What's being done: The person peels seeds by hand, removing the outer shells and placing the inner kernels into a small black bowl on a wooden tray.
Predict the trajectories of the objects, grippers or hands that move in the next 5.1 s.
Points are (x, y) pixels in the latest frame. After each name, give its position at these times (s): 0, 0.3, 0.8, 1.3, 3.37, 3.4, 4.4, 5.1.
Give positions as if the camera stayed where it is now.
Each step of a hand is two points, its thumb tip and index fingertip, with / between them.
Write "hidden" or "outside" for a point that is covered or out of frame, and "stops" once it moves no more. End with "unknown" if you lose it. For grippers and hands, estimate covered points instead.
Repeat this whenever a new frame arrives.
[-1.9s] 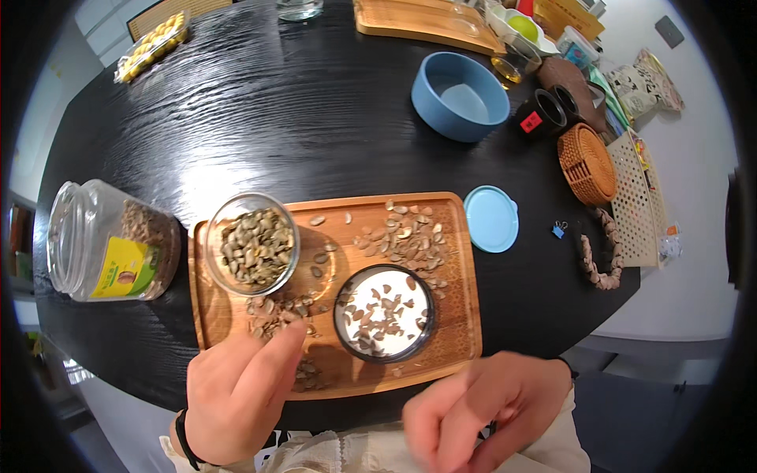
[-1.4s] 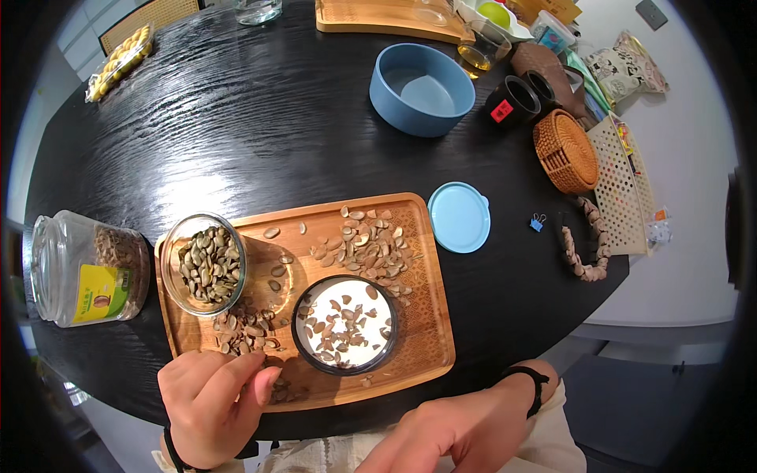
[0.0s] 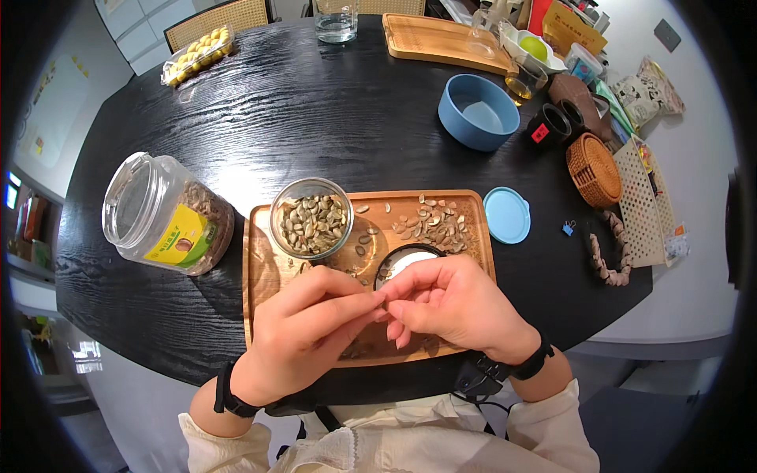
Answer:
left hand: (368, 315)/(380, 297) (358, 302)/(371, 289) (353, 297)/(361, 294) (361, 305)/(370, 300) (337, 311)/(342, 286) (338, 314)/(344, 286) (342, 329)/(358, 309) (349, 314)/(340, 306)
right hand: (385, 309)/(372, 303) (386, 310)/(373, 301) (375, 320)/(372, 298) (378, 311)/(374, 289) (449, 291)/(443, 275) (449, 290)/(443, 275) (469, 391)/(451, 383) outside

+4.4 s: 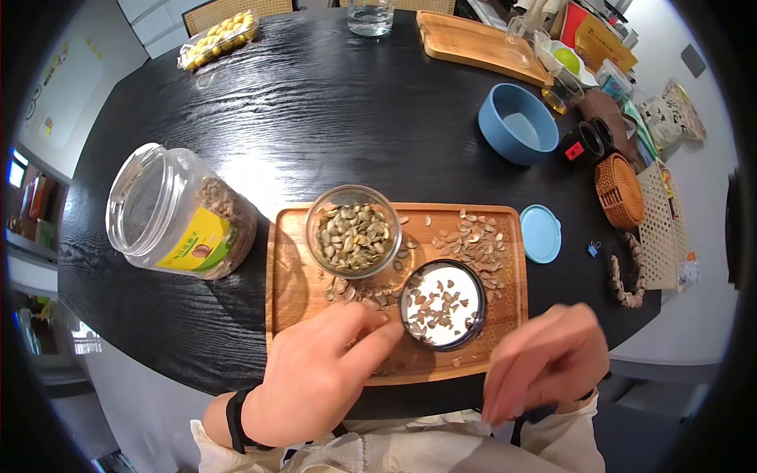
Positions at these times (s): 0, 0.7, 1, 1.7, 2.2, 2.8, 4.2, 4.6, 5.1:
small black dish with white inside: (442, 304) (442, 304) (442, 304) (442, 320) (451, 292) (500, 264) (489, 324) (497, 318) (487, 323)
left hand: (373, 347)/(394, 328) (380, 330)/(371, 323) (379, 330)/(373, 322) (379, 321)/(378, 310) (377, 313)/(376, 306) (394, 335)/(420, 312) (376, 366)/(340, 316) (375, 364)/(342, 318) (370, 361)/(343, 313)
right hand: (507, 417)/(494, 410) outside outside (471, 301)/(484, 286) (492, 313)/(493, 282) (540, 257)/(545, 228) (515, 306)/(513, 290) (536, 298)/(534, 280) (537, 336)/(530, 312)

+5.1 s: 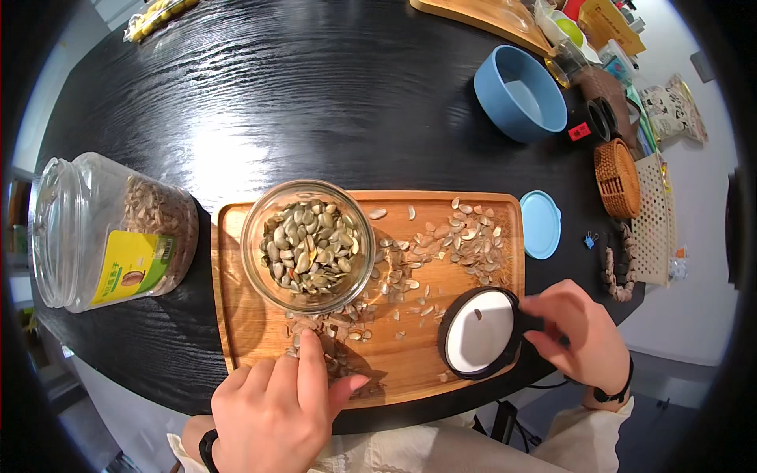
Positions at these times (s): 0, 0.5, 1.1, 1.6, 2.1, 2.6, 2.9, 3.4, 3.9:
small black dish with white inside: (480, 332) (505, 348) (496, 323) (426, 330) stops
left hand: (349, 380)/(313, 331) (335, 381)/(276, 356) (316, 381)/(247, 337) (330, 379)/(268, 330) (314, 370)/(267, 321) (341, 381)/(273, 328) (327, 376)/(286, 318) (317, 372)/(295, 319) (318, 350)/(306, 326)
right hand: (532, 342)/(526, 317) (556, 377)/(540, 364) (549, 364)/(536, 357) (515, 362)/(492, 352) (459, 263)/(464, 254) (452, 269)/(455, 260) (483, 286)/(491, 278) (465, 410)/(463, 395) (433, 322)/(438, 314)

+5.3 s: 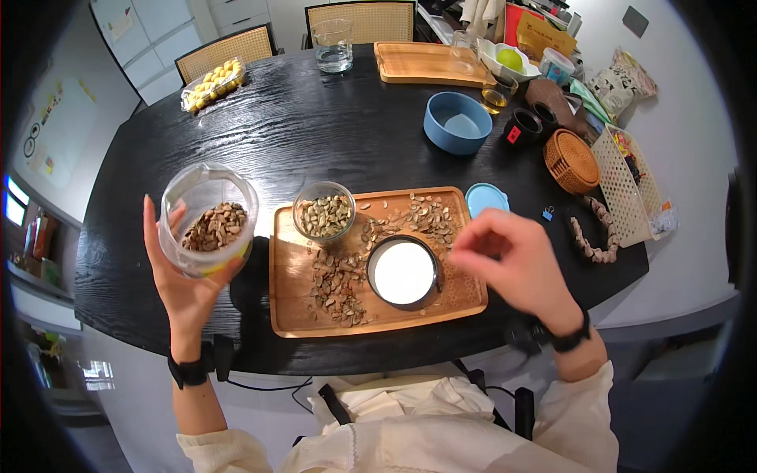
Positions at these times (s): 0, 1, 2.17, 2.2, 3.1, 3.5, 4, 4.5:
clear plastic seed jar with yellow label: (209, 225) (334, 283) (311, 288) (308, 288) (204, 257) (198, 241) stops
left hand: (232, 258)/(150, 201) (336, 296)/(402, 248) (303, 320)/(335, 243) (302, 321)/(329, 243) (232, 271)/(155, 238) (224, 253)/(169, 231) (350, 300)/(355, 282) (367, 285)/(365, 275)
right hand: (457, 258)/(453, 251) (413, 295)/(412, 284) (414, 296)/(418, 286) (414, 296)/(418, 286) outside (481, 449)/(482, 447) (421, 257)/(420, 247) (413, 259)/(412, 249)

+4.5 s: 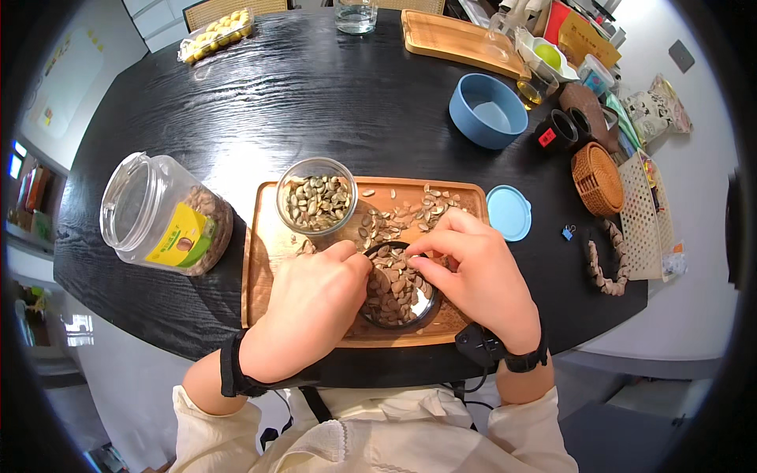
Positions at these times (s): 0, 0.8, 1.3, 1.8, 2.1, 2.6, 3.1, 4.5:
left hand: (360, 286)/(359, 274) (307, 217)/(316, 196) (361, 292)/(358, 280) (356, 288)/(357, 279) (353, 290)/(356, 281) (349, 300)/(351, 283) (349, 300)/(351, 281) (345, 287)/(353, 272)
right hand: (419, 266)/(420, 253) (429, 277)/(433, 271) (456, 236)/(454, 223) (423, 280)/(421, 272) (427, 288)/(426, 278) (408, 280)/(409, 270) (410, 280)/(413, 271) (403, 281)/(405, 271)

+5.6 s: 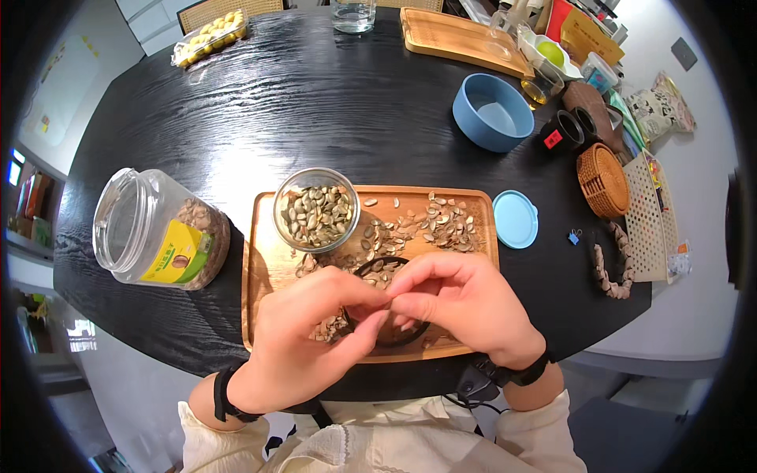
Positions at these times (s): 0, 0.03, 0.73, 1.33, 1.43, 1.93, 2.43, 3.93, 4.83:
brown pumpkin seed: (389, 303) (390, 300) (396, 304) (383, 289) (381, 290) (375, 287) (380, 290) (382, 309) (377, 290)
left hand: (370, 316)/(376, 298) (371, 316)/(377, 297) (376, 318)/(384, 306) (365, 306)/(372, 293) (365, 305)/(372, 291) (360, 301)/(367, 286) (368, 311)/(377, 291) (382, 321)/(365, 312) (372, 302)/(366, 290)
right hand: (396, 300)/(382, 289) (397, 298)/(382, 289) (406, 298)/(389, 288) (386, 304)/(371, 276) (384, 301)/(368, 275) (382, 294)/(370, 276) (380, 295)/(374, 286) (391, 311)/(381, 300) (405, 272)/(399, 252)

